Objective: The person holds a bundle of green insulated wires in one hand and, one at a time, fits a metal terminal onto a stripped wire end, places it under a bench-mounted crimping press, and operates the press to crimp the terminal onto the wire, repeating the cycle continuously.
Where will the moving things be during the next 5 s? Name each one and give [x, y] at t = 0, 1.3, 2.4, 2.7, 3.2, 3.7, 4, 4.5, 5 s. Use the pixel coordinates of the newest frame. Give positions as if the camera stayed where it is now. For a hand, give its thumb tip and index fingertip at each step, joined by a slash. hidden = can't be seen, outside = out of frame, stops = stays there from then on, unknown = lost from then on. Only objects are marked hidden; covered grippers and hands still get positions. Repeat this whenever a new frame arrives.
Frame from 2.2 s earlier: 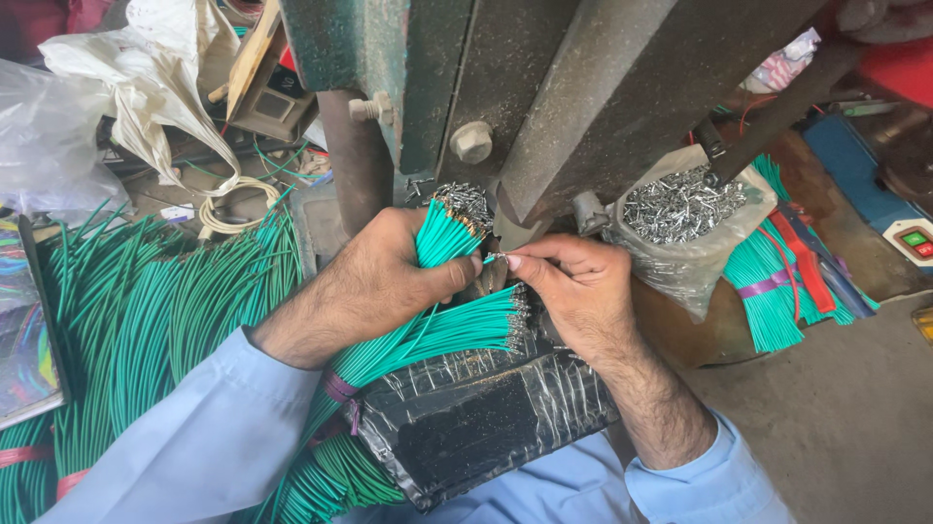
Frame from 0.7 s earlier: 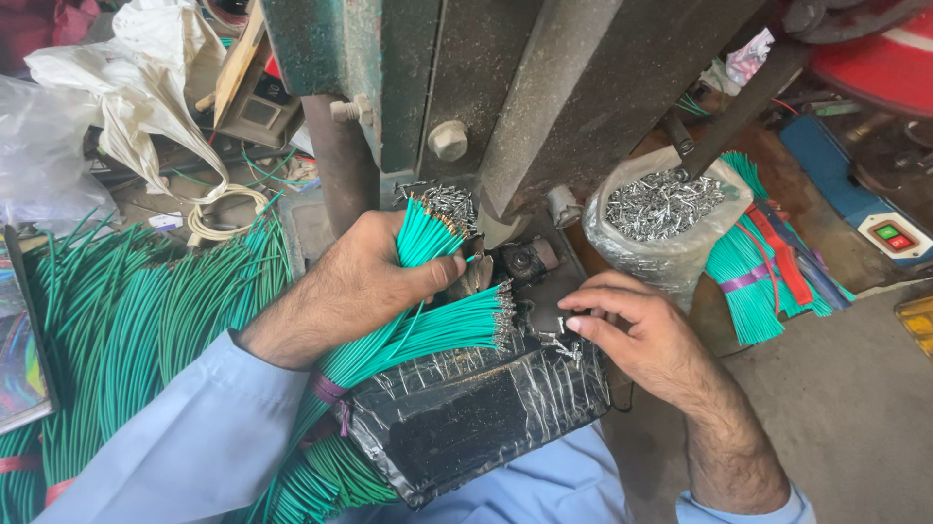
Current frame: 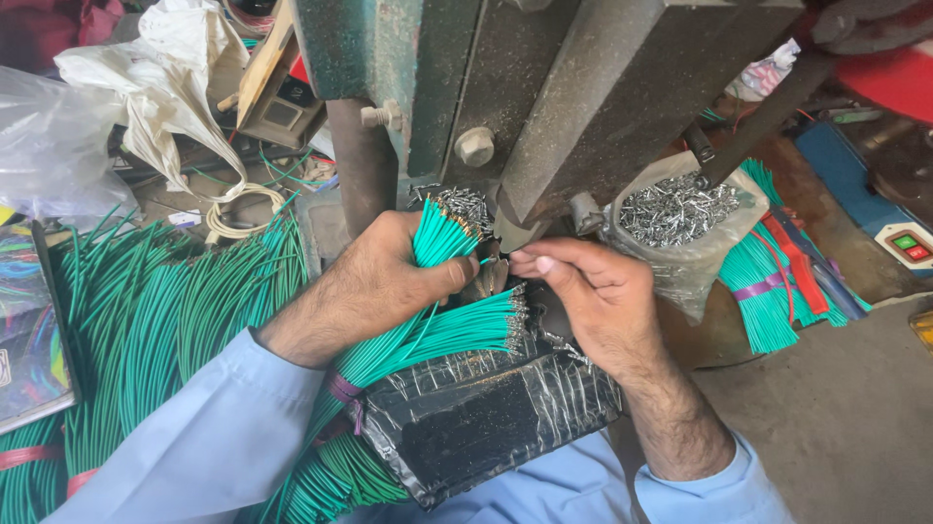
small metal terminal: hidden hidden hidden hidden hidden hidden hidden [543, 262] [500, 256]
left hand: [469, 271]/[468, 274] [475, 268]/[475, 275] [471, 263]/[475, 264] [479, 258]/[481, 261] [480, 263]/[473, 268] [480, 273]/[478, 281] [483, 277]/[487, 277] [477, 271]/[481, 269] [468, 264]/[467, 269]
right hand: [540, 270]/[530, 256] [563, 316]/[554, 300] [522, 252]/[518, 249] [517, 256]/[514, 252] [515, 260]/[514, 260] [548, 301]/[545, 288] [558, 330]/[558, 316] [559, 268]/[555, 259] [516, 257]/[510, 252]

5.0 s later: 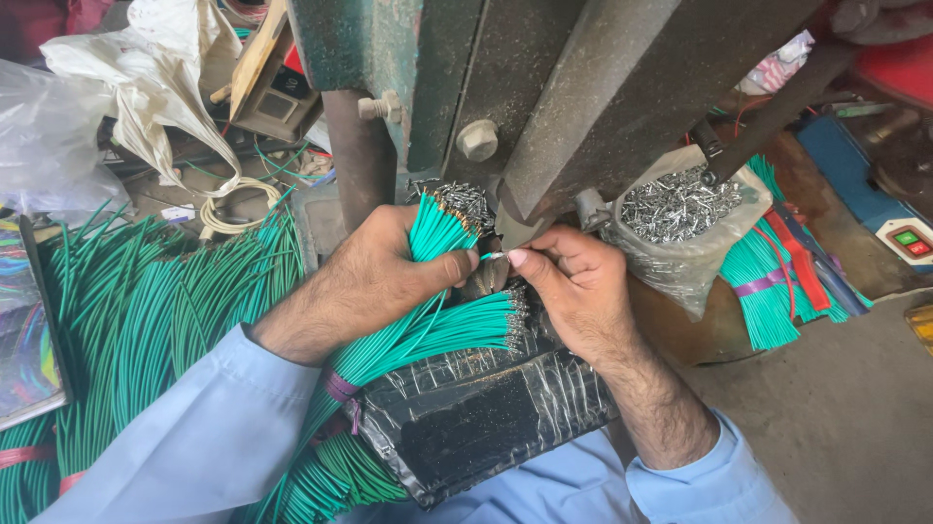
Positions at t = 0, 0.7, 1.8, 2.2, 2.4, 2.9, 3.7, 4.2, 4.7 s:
small metal terminal: hidden hidden [540, 263] [499, 252] [502, 253] [503, 254] hidden hidden hidden
small metal terminal: hidden hidden hidden hidden hidden hidden [579, 318] [505, 252] [503, 252]
left hand: [470, 264]/[468, 269] [477, 263]/[472, 272] [475, 276]/[479, 276] [471, 261]/[471, 264] [482, 259]/[479, 258] [483, 264]/[479, 267] [487, 281]/[489, 286] [476, 264]/[472, 273] [479, 259]/[471, 267]
right hand: [518, 256]/[512, 251] [531, 276]/[524, 266] [559, 266]/[552, 257] [518, 255]/[511, 247] [516, 256]/[510, 247] [520, 266]/[514, 256] [590, 330]/[594, 320] [537, 258]/[533, 253] [517, 254]/[514, 250]

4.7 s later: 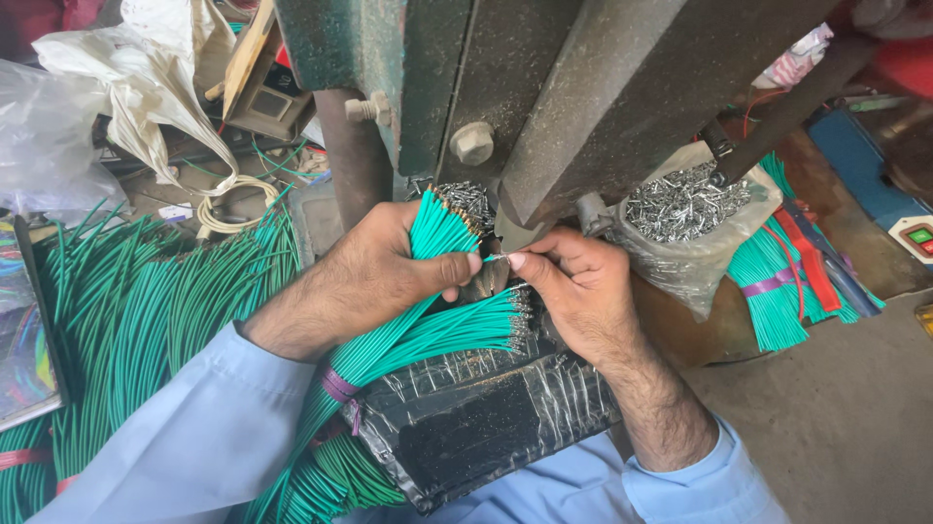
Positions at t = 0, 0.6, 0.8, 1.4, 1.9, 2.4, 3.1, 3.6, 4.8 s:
small metal terminal: hidden hidden hidden [547, 275] [502, 257] [502, 257] hidden hidden hidden
small metal terminal: hidden hidden hidden hidden hidden hidden [573, 331] [507, 257] hidden
left hand: [476, 267]/[468, 275] [475, 270]/[467, 279] [472, 272]/[471, 278] [481, 296]/[478, 287] [468, 269]/[471, 271] [469, 270]/[469, 271] [478, 282]/[480, 279] [460, 276]/[471, 274] [474, 290]/[469, 281]
right hand: [516, 260]/[513, 255] [524, 276]/[516, 264] [564, 336]/[554, 321] [558, 277]/[552, 267] [517, 260]/[513, 255] [516, 261]/[515, 258] [586, 336]/[587, 327] [527, 261]/[523, 252] [659, 201]/[665, 179]

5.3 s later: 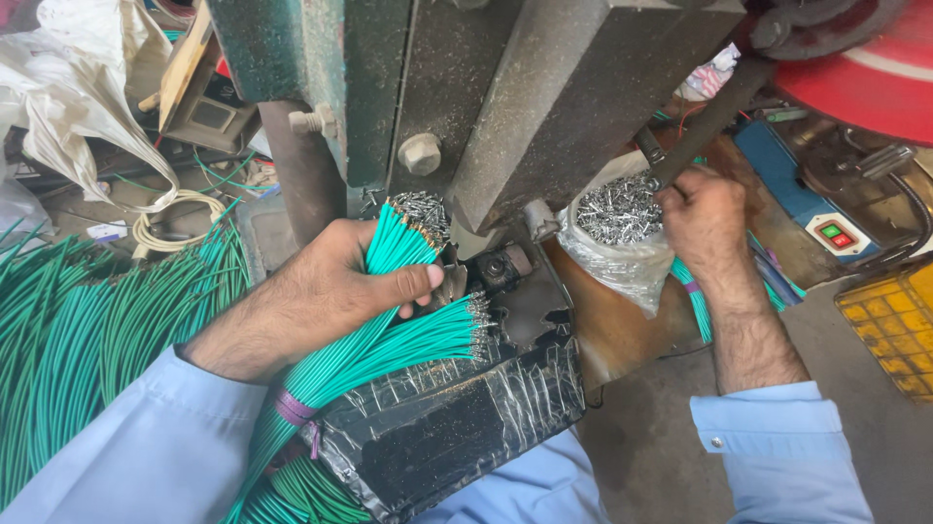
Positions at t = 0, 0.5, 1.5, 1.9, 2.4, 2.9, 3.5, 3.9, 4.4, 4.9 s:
small metal terminal: hidden hidden [528, 299] [462, 262] [455, 261] [454, 259] [453, 261] hidden hidden hidden
handful of metal terminals: [574, 270] [526, 346] [505, 338] stops
left hand: [442, 280]/[433, 294] [446, 275]/[429, 295] [439, 301]/[435, 304] [429, 286]/[436, 290] [420, 276]/[426, 282] [425, 276]/[424, 283] [422, 277]/[421, 284] [423, 282]/[422, 288] stops
right hand: [660, 187]/[655, 176] [550, 354]/[539, 346] [533, 302]/[531, 294] [493, 265]/[481, 256] [472, 264]/[466, 260] [470, 264]/[468, 261] [486, 250]/[476, 240] [551, 311]/[543, 298] [531, 313]/[538, 306] [533, 321]/[528, 303]

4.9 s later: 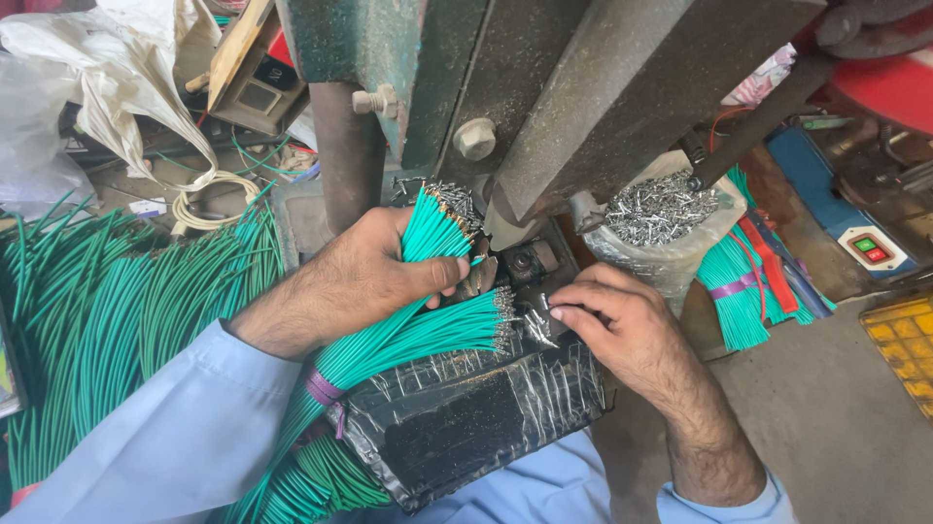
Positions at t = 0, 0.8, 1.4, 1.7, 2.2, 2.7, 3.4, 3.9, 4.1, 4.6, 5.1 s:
small metal terminal: [545, 301] [518, 245] [489, 252] stops
left hand: [463, 273]/[460, 284] [456, 267]/[454, 273] [460, 257]/[460, 259] [460, 258]/[459, 262] [458, 261]/[456, 268] [458, 263]/[457, 266] [459, 265]/[457, 266] [460, 272]/[461, 274] [458, 270]/[459, 267] [458, 260]/[454, 262] [463, 261]/[460, 258]
right hand: [561, 315]/[556, 297] [531, 256]/[527, 247] [501, 256]/[499, 253] [501, 256]/[498, 251] [500, 259]/[499, 255] [501, 260]/[498, 255] [503, 263]/[499, 255] [504, 266]/[501, 254] [506, 259]/[502, 252] stops

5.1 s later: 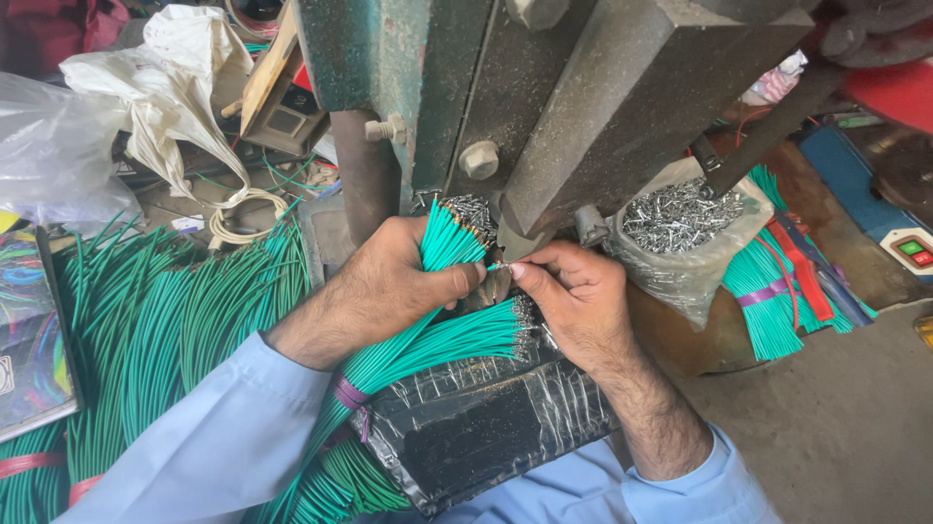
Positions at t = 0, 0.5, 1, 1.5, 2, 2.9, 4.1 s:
small metal terminal: hidden hidden hidden hidden [563, 301] [513, 268] [512, 268]
left hand: [477, 277]/[475, 273] [474, 276]/[474, 278] [485, 282]/[477, 292] [490, 284]/[482, 296] [488, 287]/[487, 292] [485, 282]/[484, 288] [483, 282]/[480, 283]
right hand: [516, 272]/[515, 268] [519, 273]/[517, 268] [549, 294]/[542, 281] [564, 329]/[557, 310] [568, 310]/[567, 300] [531, 277]/[521, 265] [529, 278]/[520, 266]

